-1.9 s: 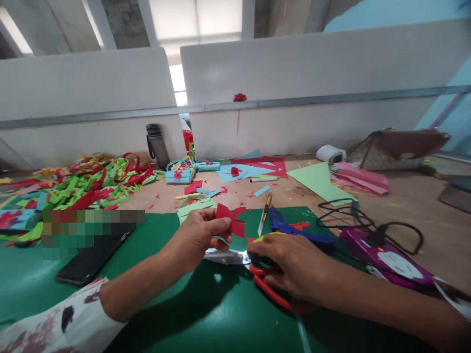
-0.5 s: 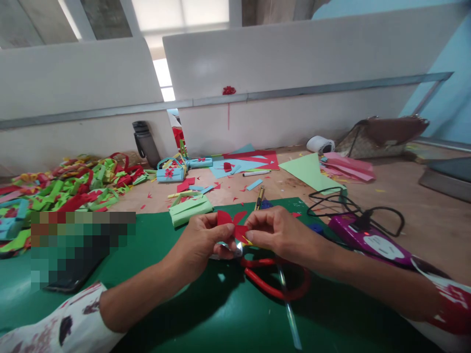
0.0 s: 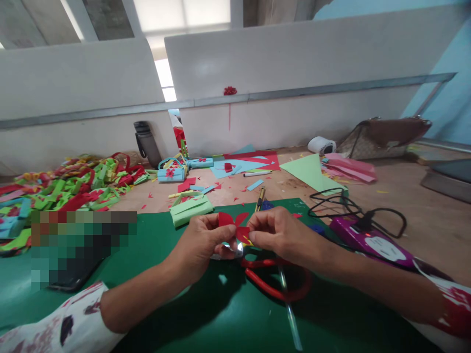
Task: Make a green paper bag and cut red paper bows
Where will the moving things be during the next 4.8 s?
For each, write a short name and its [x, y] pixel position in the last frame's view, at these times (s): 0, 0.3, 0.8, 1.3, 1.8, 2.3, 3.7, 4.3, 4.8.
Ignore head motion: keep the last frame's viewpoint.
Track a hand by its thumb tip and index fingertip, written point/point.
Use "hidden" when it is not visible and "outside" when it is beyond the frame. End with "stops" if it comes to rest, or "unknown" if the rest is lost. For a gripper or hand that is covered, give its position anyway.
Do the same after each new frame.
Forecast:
left hand: [241, 228]/[237, 234] [241, 227]/[236, 235] [236, 220]/[231, 227] [239, 225]/[235, 231] stops
right hand: [251, 239]/[251, 245] [252, 240]/[251, 243] [253, 235]/[256, 243] [247, 228]/[244, 235] [250, 231]/[254, 242] [252, 232]/[256, 241] [250, 221]/[254, 230] [246, 215]/[251, 229] [249, 222]/[254, 230]

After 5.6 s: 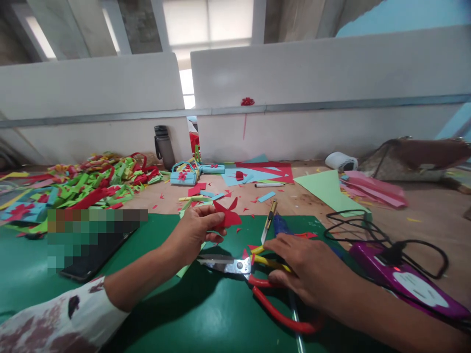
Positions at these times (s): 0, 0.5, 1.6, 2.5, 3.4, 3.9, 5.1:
red paper flower cutout: [228, 216] [225, 213] [226, 213] [228, 212] [234, 219] [225, 208] [256, 245]
scissors with red and yellow handles: [252, 268] [252, 267] [253, 266] [282, 221] [288, 223] [283, 229] [282, 220]
left hand: [229, 215]/[224, 217] [226, 213]/[219, 216] [228, 213]/[218, 216] [228, 213]/[218, 212] [238, 221]/[226, 220] [228, 211]/[221, 208] [255, 242]/[249, 245]
right hand: [277, 271]/[268, 258] [279, 273]/[271, 261] [273, 284]/[252, 257] [276, 245]/[270, 231] [287, 228]/[276, 233] [291, 242]/[271, 232] [270, 245]/[261, 220]

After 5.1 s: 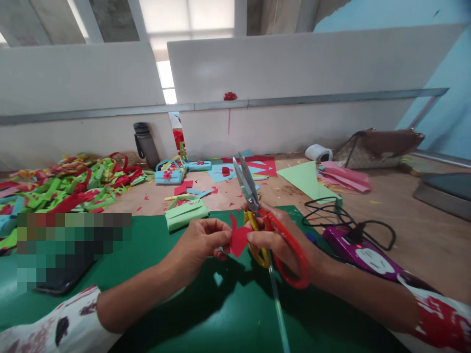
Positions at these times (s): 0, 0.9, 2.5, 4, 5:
red paper flower cutout: [239, 237] [233, 239] [219, 214] stops
scissors with red and yellow handles: [258, 213] [250, 209] [234, 232] [234, 210] [234, 210]
red paper square: [181, 188] [181, 188] hidden [231, 244] [224, 243]
left hand: [237, 235]/[232, 238] [231, 227]/[224, 236] [184, 183]/[182, 184] [224, 235]/[218, 245] [226, 236]/[221, 247]
right hand: [249, 236]/[242, 214] [241, 230]/[238, 215] [244, 252]/[228, 223] [237, 235]/[238, 246] [229, 243]/[243, 253]

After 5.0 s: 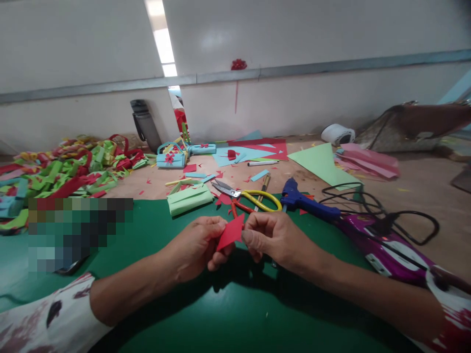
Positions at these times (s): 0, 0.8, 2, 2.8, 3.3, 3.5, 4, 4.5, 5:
red paper square: [231, 233] [234, 237] [242, 224] [245, 214] [244, 215] [243, 207] [244, 221] [241, 224] [242, 228]
left hand: [232, 224]/[227, 236] [234, 218]/[229, 231] [264, 246]/[255, 212] [236, 217]/[237, 215] unknown
right hand: [236, 233]/[251, 243] [239, 231]/[249, 241] [245, 216]/[237, 232] [259, 204]/[265, 220] [264, 225]/[250, 222] [255, 209]/[254, 212] [246, 221]/[252, 235] [245, 217]/[247, 231] [244, 224]/[246, 237]

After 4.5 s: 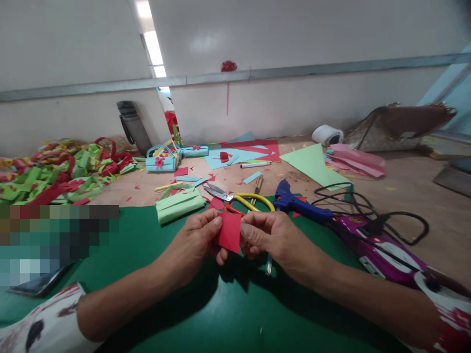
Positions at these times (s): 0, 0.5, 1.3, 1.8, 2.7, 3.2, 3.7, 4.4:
red paper square: [230, 231] [232, 236] [235, 235] [234, 228] [226, 258] [219, 263] [221, 268] [222, 272]
red paper square: hidden hidden hidden [213, 211] [198, 220] stops
left hand: [228, 217]/[233, 227] [234, 225]/[239, 234] [236, 223]/[239, 228] [215, 208]/[223, 218] [226, 257]/[226, 245] [223, 252]/[217, 258] [217, 289]/[215, 274] [213, 278]/[208, 290]
right hand: [234, 225]/[237, 239] [233, 233]/[236, 246] [239, 234]/[241, 245] [243, 232]/[243, 241] [237, 257]/[244, 269] [238, 261]/[230, 264] [236, 273]/[242, 286] [229, 268]/[240, 284]

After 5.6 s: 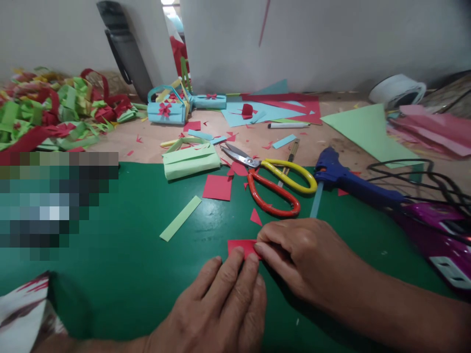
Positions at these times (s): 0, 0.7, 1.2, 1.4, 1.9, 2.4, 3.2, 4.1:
red paper square: [243, 249] [243, 249] [247, 250] [247, 249] [247, 247] [247, 248] [248, 249] [268, 237]
left hand: [249, 306]/[263, 281] [246, 315]/[268, 284] [243, 306]/[263, 273] [239, 297]/[259, 267] [239, 297]/[260, 268] [250, 314]/[258, 268] [238, 293]/[241, 268] [248, 238]/[260, 244]
right hand: [260, 243]/[270, 258] [260, 242]/[271, 258] [269, 248]/[268, 259] [283, 268]/[260, 260] [299, 276]/[260, 258] [295, 282]/[258, 256] [293, 283]/[272, 269] [278, 260]/[270, 236]

